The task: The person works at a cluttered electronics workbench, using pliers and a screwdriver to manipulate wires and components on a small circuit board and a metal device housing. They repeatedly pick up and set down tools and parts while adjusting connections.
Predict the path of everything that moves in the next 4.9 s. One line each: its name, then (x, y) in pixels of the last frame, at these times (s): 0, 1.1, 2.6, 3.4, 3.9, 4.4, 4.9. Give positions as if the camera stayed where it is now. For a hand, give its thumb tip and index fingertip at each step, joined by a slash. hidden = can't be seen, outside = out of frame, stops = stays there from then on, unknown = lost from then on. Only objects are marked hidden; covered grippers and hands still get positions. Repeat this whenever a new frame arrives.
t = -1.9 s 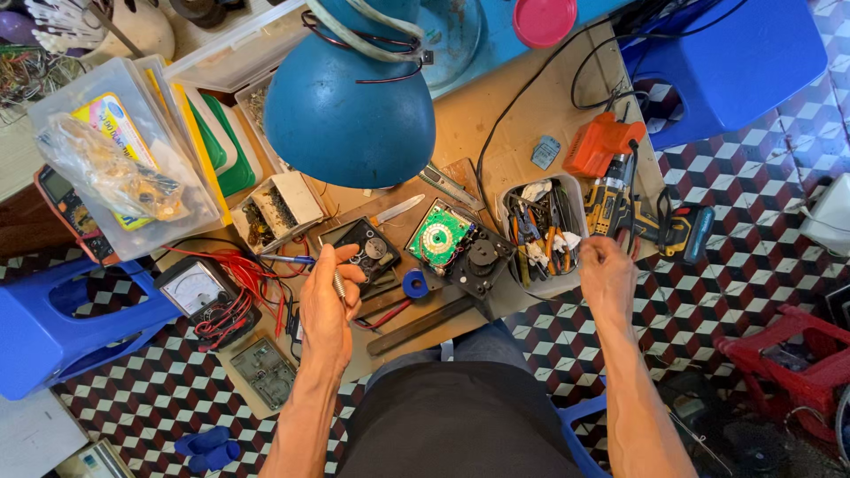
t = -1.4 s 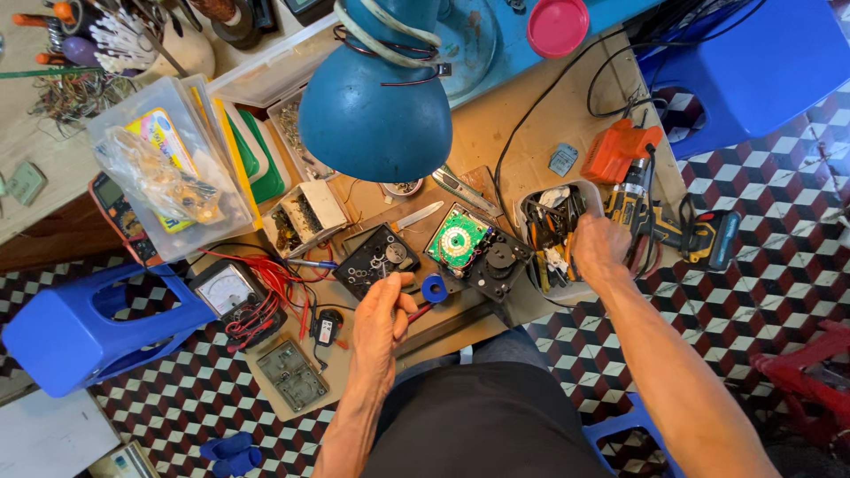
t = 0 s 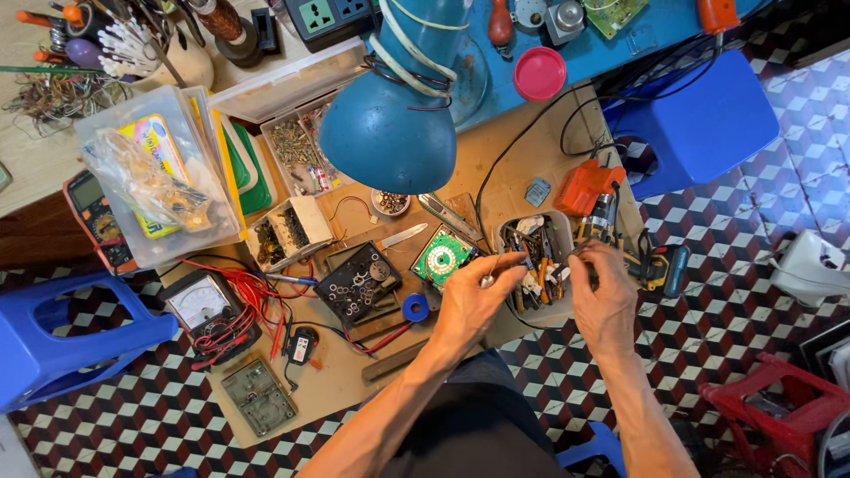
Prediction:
small silver screwdriver: (487, 280) (477, 246) (357, 303) (351, 305) (362, 271) (374, 212) (376, 208)
metal tweezers: hidden (525, 240) hidden (400, 194) (395, 193) (406, 191) (409, 189)
left hand: (519, 272)/(518, 253) (498, 226)/(497, 218) (369, 295)/(382, 291) (361, 298)/(376, 294) (376, 259)/(383, 258) (384, 197)/(396, 204) (393, 198)/(395, 198)
right hand: (573, 260)/(581, 252) (535, 281)/(535, 275) (412, 184)/(408, 180) (415, 194)/(399, 190) (405, 184)/(408, 178) (430, 192)/(432, 182) (430, 204)/(431, 191)

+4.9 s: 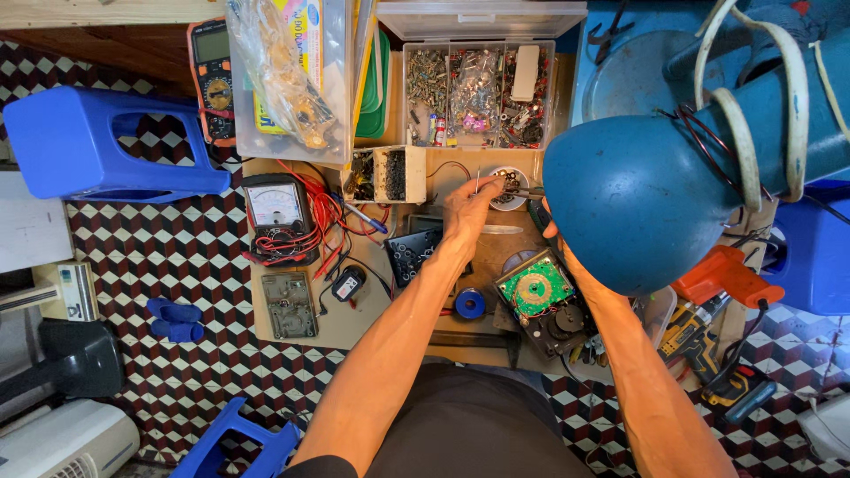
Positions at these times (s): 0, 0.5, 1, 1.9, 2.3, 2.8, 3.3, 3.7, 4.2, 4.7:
small silver screwdriver: (477, 185) (478, 191) (474, 216) (414, 236) (429, 251) (478, 302) (501, 313) (504, 292) hidden hidden
metal tweezers: (530, 191) (540, 204) (552, 220) (535, 186) (668, 320) hidden hidden hidden hidden hidden
left hand: (500, 184)/(500, 181) (500, 193)/(508, 190) (507, 213)/(512, 210) (439, 230)/(445, 229) (455, 252)/(465, 250) (504, 303)/(521, 294) (531, 316)/(545, 300) (527, 289)/(551, 275) (534, 274)/(543, 255) (550, 239)/(558, 226)
right hand: (544, 219)/(552, 205) (579, 198)/(585, 187) (515, 226)/(518, 210) (516, 194)/(527, 188) (673, 303)/(648, 303) (657, 304)/(652, 298) (558, 323)/(547, 307) (580, 300)/(572, 290) (582, 266)/(587, 252) (573, 240)/(580, 219)

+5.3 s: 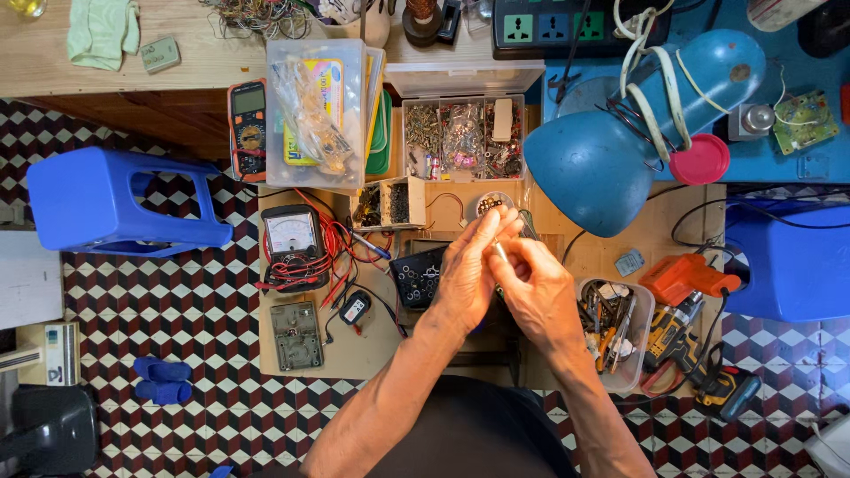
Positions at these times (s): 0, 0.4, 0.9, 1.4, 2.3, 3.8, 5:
small silver screwdriver: (501, 252) (525, 247) (526, 244) (527, 244) (523, 264) hidden hidden
left hand: (486, 220)/(499, 211) (481, 218)/(493, 200) (492, 220)/(505, 203) (501, 227)/(514, 209) (508, 243)/(519, 240) (528, 275)/(525, 264) (413, 321)/(411, 318)
right hand: (495, 257)/(501, 249) (537, 271)/(537, 251) (542, 266)/(541, 248) (544, 265)/(540, 248) (528, 267)/(517, 255) (548, 265)/(538, 265) (563, 334)/(559, 319)

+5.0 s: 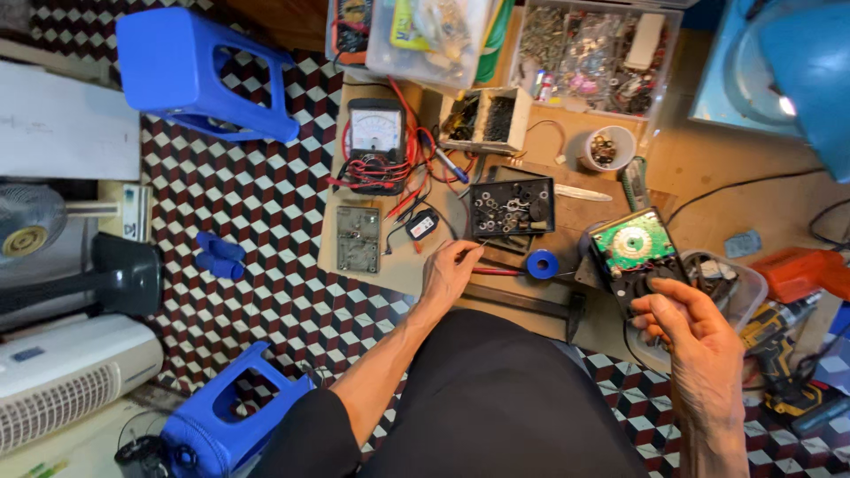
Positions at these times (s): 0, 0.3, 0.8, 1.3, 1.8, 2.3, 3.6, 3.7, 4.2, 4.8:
small silver screwdriver: hidden (421, 260) (443, 256) (439, 258) stops
left hand: (479, 251)/(476, 248) (435, 261)/(432, 257) (451, 253)/(446, 245) (461, 258)/(467, 266) (675, 270)/(696, 243) (655, 265)/(651, 223) (422, 228)/(415, 206) (433, 240)/(426, 221) (402, 267)/(382, 254) (393, 255)/(335, 229)
right hand: (658, 299)/(653, 284) (606, 319)/(600, 307) (591, 332)/(587, 319) (608, 321)/(595, 315) (838, 263)/(834, 242) outside unknown

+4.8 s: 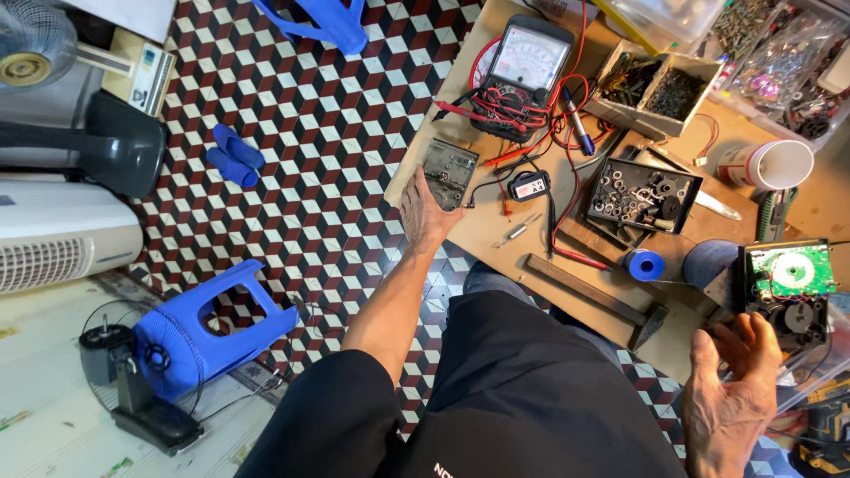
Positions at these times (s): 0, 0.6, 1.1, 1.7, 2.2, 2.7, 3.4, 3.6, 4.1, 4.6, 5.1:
gray device housing: (448, 174) (445, 193) (517, 186) (567, 209) (567, 231) (552, 238) (561, 238) (560, 238) (513, 209) (466, 169) (489, 192)
left hand: (466, 211)/(415, 163) (457, 232)/(412, 175) (509, 238)/(477, 152) (552, 263)/(533, 168) (542, 182)/(555, 194) (512, 183)/(579, 216) (591, 268)/(545, 227) (564, 226)/(559, 224) (479, 173)/(531, 195) (416, 141)/(490, 148) (448, 154)/(513, 170)
right hand: (699, 336)/(754, 323) (651, 303)/(691, 276) (595, 263)/(593, 247) (608, 215)/(594, 204) (624, 225)/(606, 211) (616, 217)/(587, 198) (579, 200)/(538, 196) (607, 208)/(569, 200) (600, 253)/(579, 251) (619, 287)/(611, 278) (629, 264)/(627, 254)

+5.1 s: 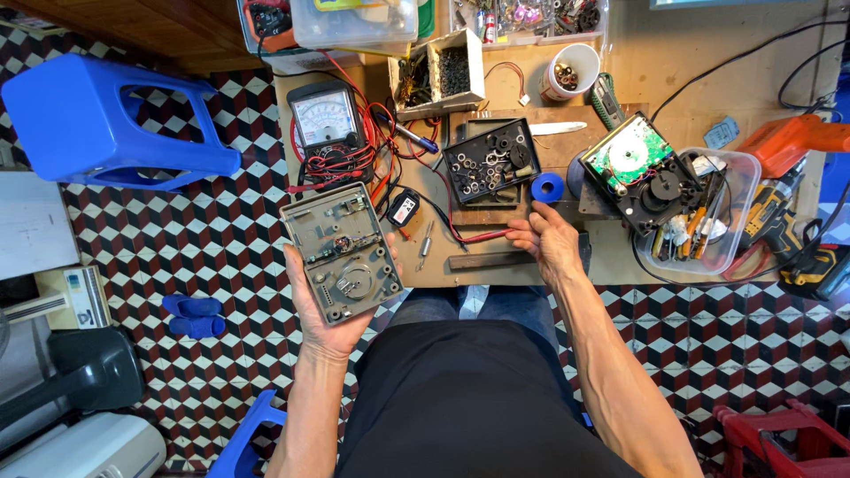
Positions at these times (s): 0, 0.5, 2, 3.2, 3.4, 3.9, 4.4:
gray device housing: (341, 254) (378, 261) (378, 242) (350, 233) stops
black tray of washers: (491, 162) (491, 162) (491, 162) (491, 160) (494, 162) (488, 153) (551, 81)
left hand: (282, 249)/(358, 218) (320, 248)/(399, 231) (340, 237)/(366, 225) (428, 211)/(426, 202) (457, 178)/(447, 173) (445, 165)/(451, 163) (493, 100)/(495, 98)
right hand: (535, 213)/(533, 203) (543, 180)/(552, 161) (526, 224)/(528, 214) (530, 195)/(542, 177) (533, 179)/(547, 155) (524, 170)/(539, 152) (584, 97)/(608, 77)

